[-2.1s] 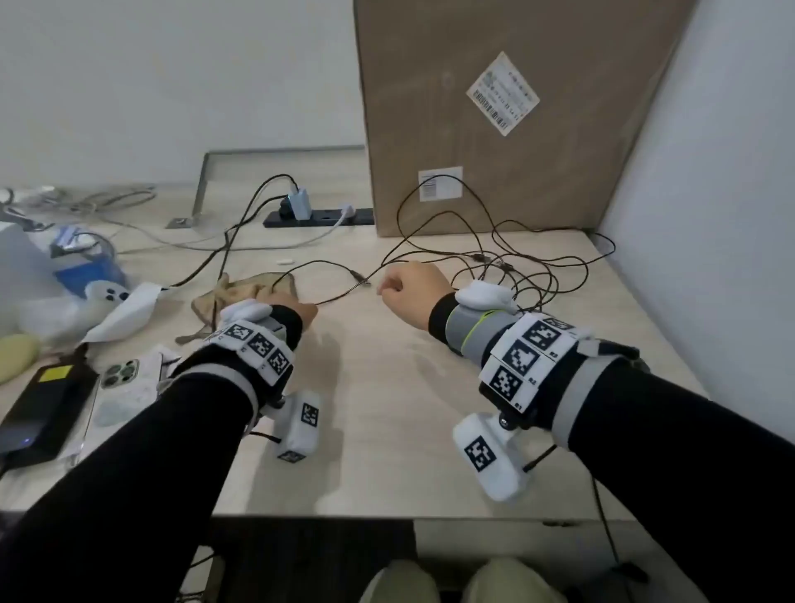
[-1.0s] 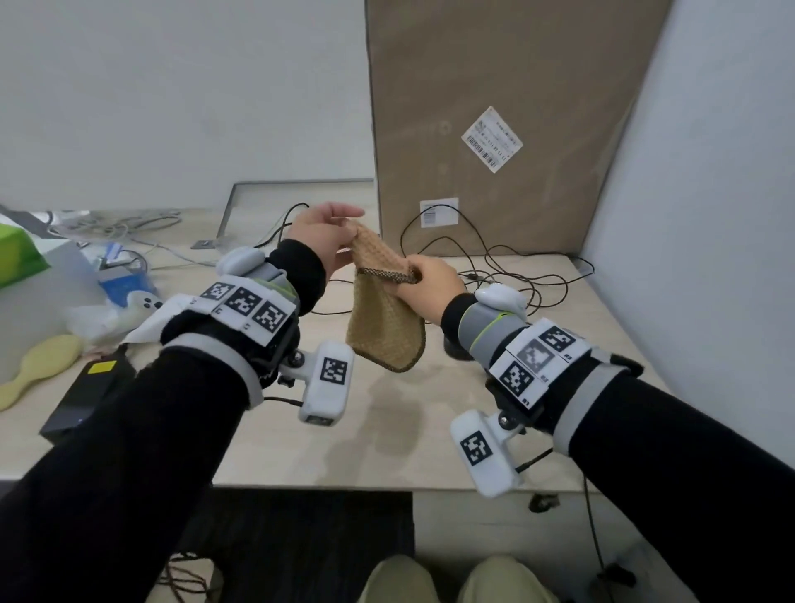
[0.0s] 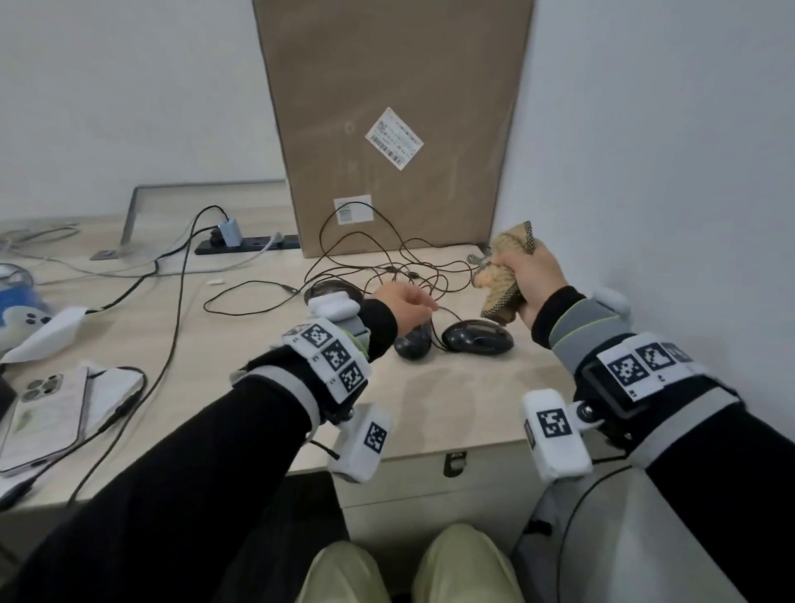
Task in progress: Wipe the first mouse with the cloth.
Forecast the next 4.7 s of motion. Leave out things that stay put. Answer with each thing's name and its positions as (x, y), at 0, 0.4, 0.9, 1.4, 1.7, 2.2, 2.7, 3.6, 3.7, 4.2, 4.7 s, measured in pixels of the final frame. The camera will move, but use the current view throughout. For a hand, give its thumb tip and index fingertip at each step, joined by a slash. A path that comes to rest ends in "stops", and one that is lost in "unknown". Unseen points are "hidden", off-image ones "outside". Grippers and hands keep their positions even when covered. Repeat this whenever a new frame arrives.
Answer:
tan woven cloth: (504, 274) (533, 306) (551, 310) (500, 265) (464, 263) (450, 282) (484, 284) (486, 310) (496, 300) (497, 297) (490, 306)
glossy black mouse with silver stripe: (477, 337) (489, 336) (483, 318) (464, 295) (449, 301) (438, 309) (461, 320) (472, 346) (478, 342) (478, 338) (476, 346)
left hand: (427, 308)/(440, 308) (485, 341)/(477, 308) (497, 321)/(475, 320) (467, 280)/(471, 297) (448, 275)/(463, 289) (432, 274)/(453, 288) (451, 309)/(459, 312) (471, 333)/(483, 321) (477, 334)/(488, 323) (476, 338)/(481, 319) (481, 343)/(484, 323)
right hand: (494, 258)/(500, 243) (528, 292)/(524, 282) (545, 296)/(543, 289) (499, 276)/(488, 254) (486, 289)/(457, 259) (474, 308)/(444, 282) (503, 306)/(476, 278) (505, 327)/(476, 311) (512, 318)/(484, 302) (515, 316)/(487, 292) (507, 327)/(479, 307)

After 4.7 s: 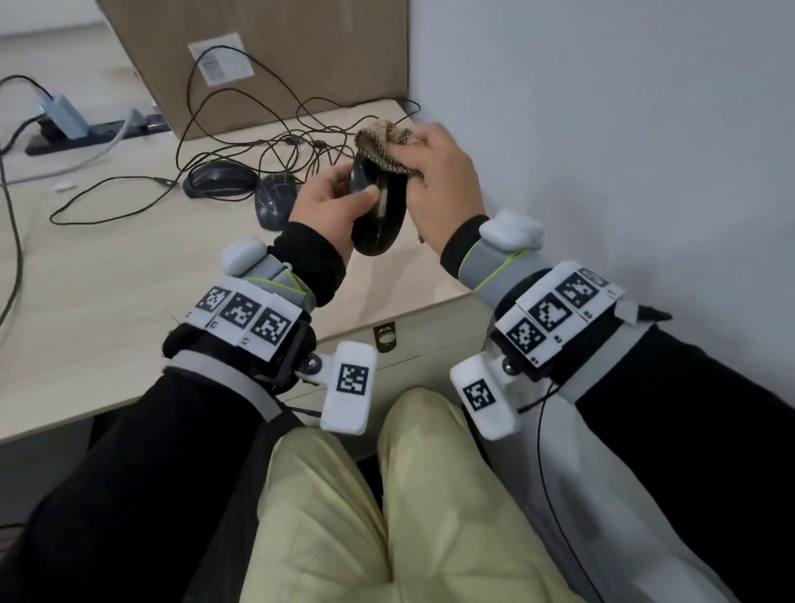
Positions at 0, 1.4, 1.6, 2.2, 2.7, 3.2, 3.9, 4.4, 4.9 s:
tan woven cloth: (383, 145) (387, 140) (380, 163) (388, 147) (379, 157) (364, 185) (393, 146) (376, 173) (357, 237)
glossy black mouse with silver stripe: (378, 204) (381, 199) (373, 210) (383, 204) (376, 211) (366, 220) (375, 203) (380, 230) (329, 187)
left hand: (381, 198)/(385, 174) (383, 195)/(374, 168) (377, 199)/(371, 170) (385, 202)/(376, 174) (378, 205)/(373, 177) (371, 210)/(363, 181) (375, 205)/(380, 189) (345, 187)/(398, 185) (296, 163)/(348, 165)
right hand: (409, 173)/(377, 155) (418, 169)/(385, 140) (408, 196)/(375, 168) (419, 178)/(385, 148) (410, 187)/(373, 168) (404, 201)/(371, 194) (420, 177)/(386, 145) (405, 202)/(373, 176) (392, 250)/(357, 241)

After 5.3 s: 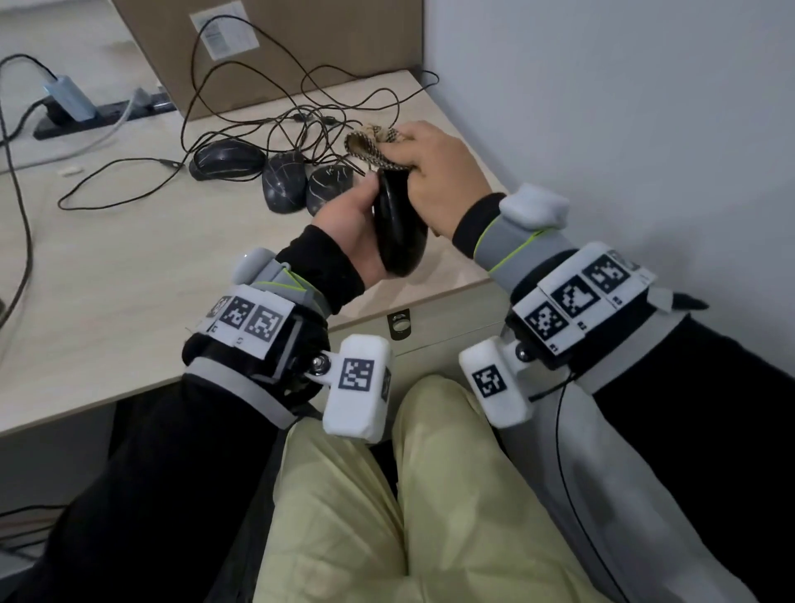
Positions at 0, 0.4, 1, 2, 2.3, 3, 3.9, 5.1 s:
tan woven cloth: (374, 147) (374, 189) (384, 174) (407, 143) (396, 170) (414, 167) (370, 197) (430, 173)
glossy black mouse with silver stripe: (399, 220) (343, 180) (349, 169) (395, 202) (360, 171) (374, 148) (386, 156) (402, 211)
left hand: (372, 175)/(418, 181) (324, 163)/(371, 151) (326, 128)/(368, 144) (391, 188)/(391, 166) (358, 162)/(359, 136) (347, 128)/(408, 132) (321, 147)/(399, 160) (406, 216)/(407, 185)
right hand: (403, 165)/(369, 155) (408, 208)/(371, 193) (406, 213)/(380, 164) (429, 178)/(398, 155) (417, 205)/(386, 179) (401, 201)/(406, 162) (410, 229)/(370, 201) (445, 182)/(412, 172)

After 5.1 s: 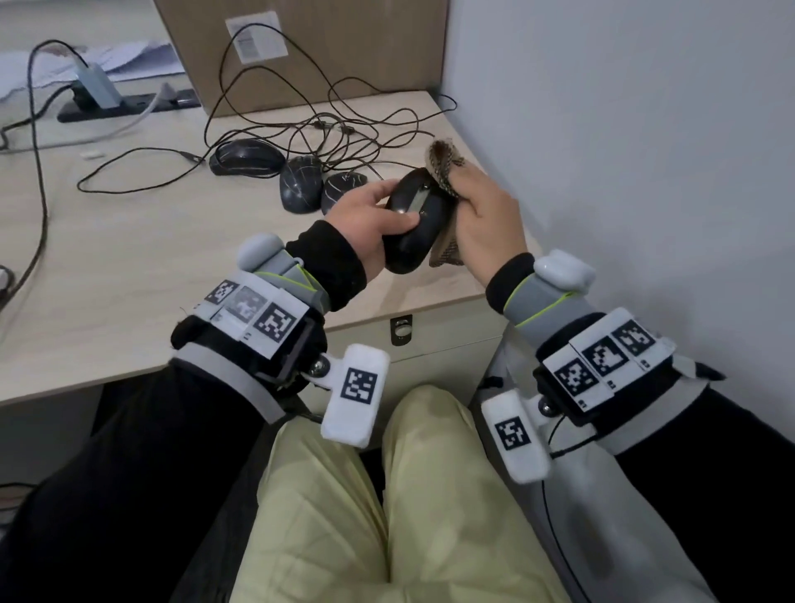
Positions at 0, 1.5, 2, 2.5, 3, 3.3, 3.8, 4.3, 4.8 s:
tan woven cloth: (445, 187) (445, 189) (445, 194) (441, 203) (487, 179) (463, 212) (421, 210) (482, 229) (478, 228)
glossy black mouse with silver stripe: (415, 220) (402, 215) (388, 208) (348, 177) (344, 205) (381, 229) (387, 202) (374, 258) (379, 255)
black mouse cable: hidden hidden hidden (403, 180) (428, 126) (423, 198) (466, 156) (425, 233) (430, 232)
left hand: (420, 224)/(421, 196) (414, 229)/(403, 187) (378, 226)/(404, 175) (351, 190)/(356, 149) (346, 207)/(353, 179) (373, 223)/(380, 205) (381, 197)/(381, 187) (366, 248)/(365, 232) (376, 233)/(346, 213)
right hand: (458, 196)/(428, 184) (472, 198)/(439, 170) (437, 165)/(407, 166) (434, 146)/(411, 163) (507, 114)/(479, 131) (455, 148)/(447, 175) (443, 228)/(417, 217) (484, 201)/(479, 202) (481, 192)/(472, 197)

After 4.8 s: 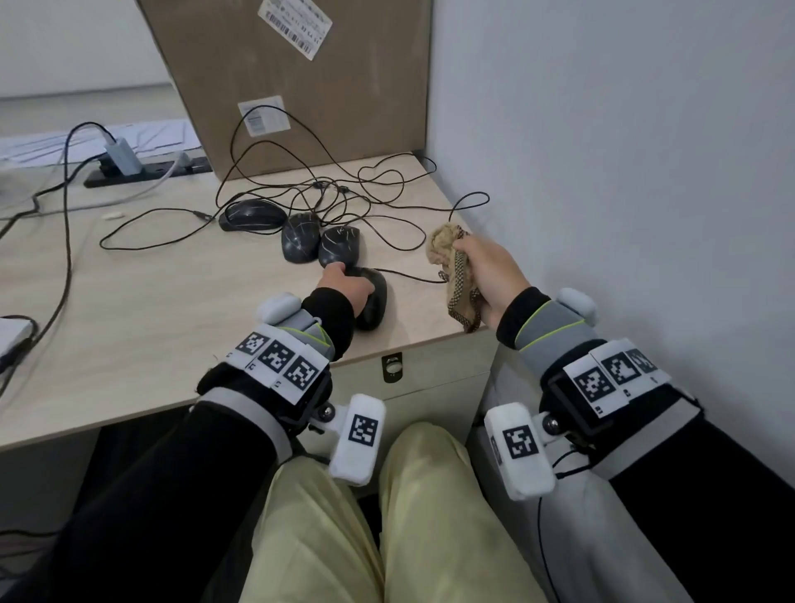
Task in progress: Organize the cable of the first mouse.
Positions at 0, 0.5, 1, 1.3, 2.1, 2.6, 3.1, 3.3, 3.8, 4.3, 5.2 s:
tan woven cloth: (455, 274) (441, 265) (407, 275) (423, 274) (447, 275) (412, 278) (380, 306) (409, 303) (436, 267) (405, 290) (424, 263)
glossy black mouse with silver stripe: (370, 298) (375, 284) (341, 264) (312, 271) (249, 296) hidden hidden hidden hidden (249, 287) hidden
black mouse cable: (414, 277) (407, 264) (384, 225) (379, 238) (382, 247) (371, 248) (365, 253) (366, 263) (369, 243) (367, 261) (368, 212)
left hand: (367, 279)/(340, 262) (386, 302)/(353, 250) (345, 305)/(352, 217) (322, 294)/(308, 242) (268, 299)/(222, 279) (293, 270)/(267, 257) (362, 250)/(363, 253) (314, 238)/(313, 241) (296, 244)/(302, 250) (360, 236)/(361, 272) (294, 238)/(303, 231)
right hand: (456, 243)/(448, 247) (437, 259)/(431, 240) (395, 259)/(396, 249) (414, 246)/(423, 254) (435, 244)/(451, 254) (403, 239)/(426, 258) (365, 272)/(393, 290) (391, 273)/(409, 286) (429, 231)/(445, 250) (392, 262)/(414, 274) (417, 228)/(434, 239)

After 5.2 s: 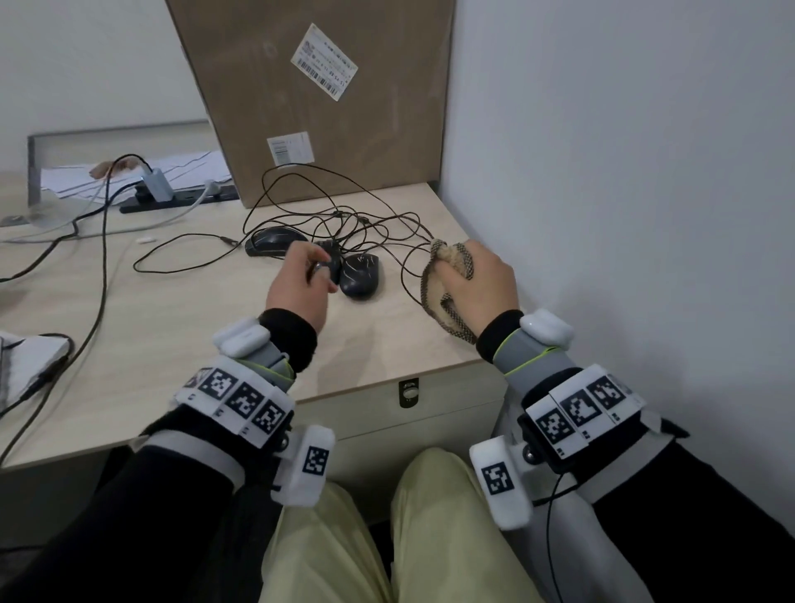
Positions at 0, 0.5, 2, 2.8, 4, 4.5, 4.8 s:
tan woven cloth: (443, 292) (398, 333) (407, 334) (475, 288) (415, 330) (471, 295) (432, 287)
black mouse cable: (391, 244) (395, 282) (381, 302) (389, 278) (371, 297) (391, 273) (377, 294)
left hand: (321, 267)/(330, 260) (380, 259)/(396, 278) (384, 259)/(395, 276) (302, 244)/(326, 255) (354, 252)/(373, 266) (303, 244)/(316, 272) (348, 252)/(347, 269)
right hand: (437, 259)/(453, 270) (385, 306)/(413, 323) (391, 310)/(417, 324) (472, 252)/(490, 271) (399, 301)/(426, 314) (457, 258)/(472, 278) (428, 246)/(439, 270)

